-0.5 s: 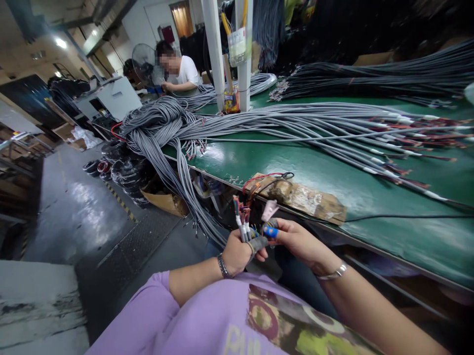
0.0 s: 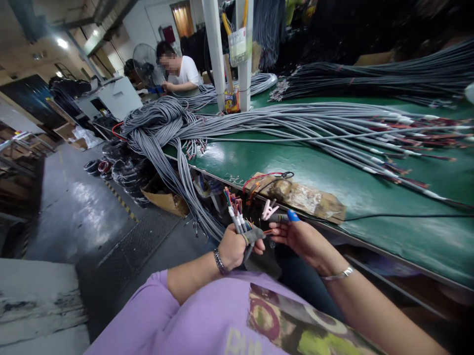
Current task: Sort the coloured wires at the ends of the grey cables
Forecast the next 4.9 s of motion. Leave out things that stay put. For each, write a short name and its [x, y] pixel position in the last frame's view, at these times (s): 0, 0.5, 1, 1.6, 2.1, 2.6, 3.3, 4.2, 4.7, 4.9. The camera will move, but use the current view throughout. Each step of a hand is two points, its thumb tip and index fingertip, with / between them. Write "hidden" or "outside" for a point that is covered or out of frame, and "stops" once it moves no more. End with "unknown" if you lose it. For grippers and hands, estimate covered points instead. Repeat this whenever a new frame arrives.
bundle of grey cables with coloured wire ends: [241, 225] [241, 219] [244, 218] [253, 236] [243, 227] [239, 227] [233, 226] [246, 218] [243, 225] [242, 224]
left hand: [265, 230]/[261, 237] [265, 223]/[260, 229] [269, 224]/[263, 230] [279, 251]/[267, 256] [265, 230]/[261, 241] [261, 230]/[260, 241] [253, 224]/[253, 232] [271, 225]/[267, 234] [269, 230]/[264, 240] [266, 224]/[264, 234]
right hand: [284, 210]/[272, 220] [279, 204]/[265, 215] [278, 200]/[265, 211] [257, 240]/[262, 243] [266, 233]/[266, 236] [258, 227]/[265, 236] [274, 219]/[270, 230] [278, 201]/[265, 212] [280, 203]/[265, 212] [276, 205]/[268, 214]

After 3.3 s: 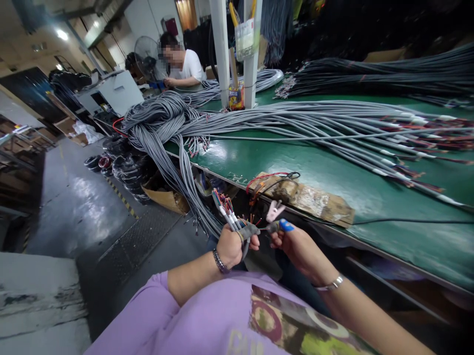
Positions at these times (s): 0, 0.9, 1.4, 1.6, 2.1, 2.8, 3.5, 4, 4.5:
bundle of grey cables with coloured wire ends: [236, 227] [249, 219] [247, 226] [246, 225] [249, 223] [245, 228] [245, 224] [243, 226] [256, 235]
left hand: [257, 225]/[256, 233] [276, 226]/[271, 236] [274, 233]/[268, 242] [272, 226]/[269, 236] [275, 223]/[271, 236] [270, 228]/[268, 239] [269, 222]/[267, 232] [269, 226]/[266, 237] [283, 247]/[271, 255]
right hand: [279, 220]/[274, 232] [284, 202]/[270, 213] [285, 204]/[269, 213] [282, 206]/[273, 215] unknown

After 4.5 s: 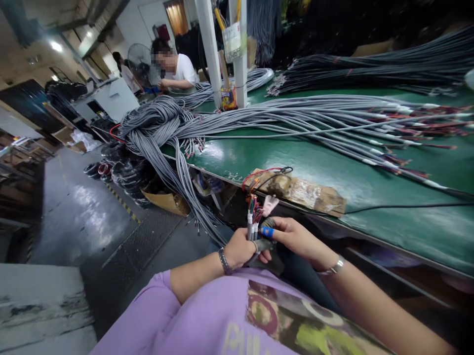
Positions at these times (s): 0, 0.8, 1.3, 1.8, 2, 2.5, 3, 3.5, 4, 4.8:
bundle of grey cables with coloured wire ends: [253, 231] [240, 225] [242, 217] [246, 216] [244, 218] [239, 218] [243, 218] [244, 219] [239, 222] [237, 227]
left hand: [278, 240]/[268, 249] [262, 227]/[261, 238] [267, 220]/[265, 228] [272, 221]/[267, 230] [269, 221]/[266, 230] [261, 216]/[261, 223] [265, 215]/[264, 227] [269, 218]/[268, 229] [263, 222]/[263, 233] [258, 225]/[260, 226]
right hand: [262, 229]/[266, 235] [263, 225]/[269, 233] [274, 202]/[272, 214] [277, 195]/[266, 206] [280, 195]/[267, 208] [273, 201]/[265, 210] [274, 202]/[264, 211] [273, 202]/[262, 213] [277, 205]/[275, 214] [299, 227]/[294, 225]

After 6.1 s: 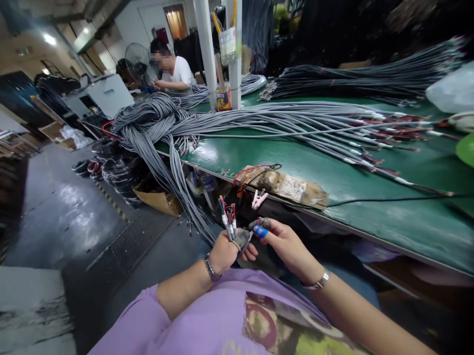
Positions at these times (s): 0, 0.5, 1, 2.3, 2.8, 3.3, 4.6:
bundle of grey cables with coloured wire ends: [232, 232] [241, 236] [219, 224] [223, 218] [229, 212] [237, 207] [234, 211]
left hand: [251, 231]/[253, 245] [263, 244]/[257, 257] [239, 221]/[239, 231] [244, 219]/[242, 232] [248, 218]/[243, 226] [255, 213]/[250, 218] [256, 211]/[252, 224]
right hand: [254, 228]/[255, 233] [252, 235]/[258, 236] [242, 226]/[249, 232] [243, 217]/[249, 223] [267, 196]/[260, 207] [264, 189]/[255, 199] [264, 192]/[256, 205]

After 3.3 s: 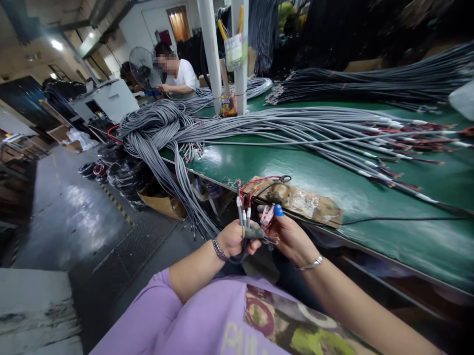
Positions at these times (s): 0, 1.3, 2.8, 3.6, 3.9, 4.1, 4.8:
bundle of grey cables with coloured wire ends: [245, 223] [242, 227] [241, 236] [243, 221] [247, 222] [246, 223] [249, 240]
left hand: [266, 232]/[259, 234] [266, 230]/[261, 241] [265, 240]/[257, 252] [267, 230]/[259, 236] [272, 231]/[262, 237] [270, 231]/[261, 238] [274, 253]/[261, 262]
right hand: [273, 205]/[264, 214] [274, 210]/[265, 221] [255, 233]/[260, 240] [274, 205]/[266, 218] [275, 204]/[265, 217] [277, 204]/[265, 217] [258, 242]/[264, 247]

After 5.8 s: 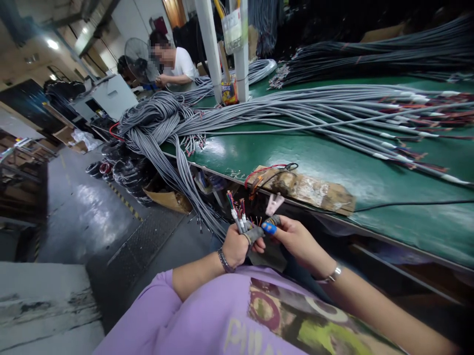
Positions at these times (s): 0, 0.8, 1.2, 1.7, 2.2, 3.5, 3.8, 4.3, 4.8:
bundle of grey cables with coloured wire ends: [241, 225] [245, 214] [247, 213] [248, 214] [246, 220] [247, 216] [247, 216] [243, 221] [246, 217]
left hand: [264, 226]/[261, 239] [270, 218]/[263, 225] [272, 218]/[266, 226] [273, 222]/[265, 229] [270, 221]/[264, 231] [272, 218]/[264, 226] [272, 219]/[266, 228] [267, 220]/[264, 229] [269, 217]/[267, 225]
right hand: [261, 226]/[268, 231] [281, 192]/[269, 206] [281, 192]/[265, 205] [285, 191]/[267, 204] [279, 204]/[273, 209] [283, 193]/[266, 204] [280, 193]/[268, 201] [277, 198]/[269, 202] unknown

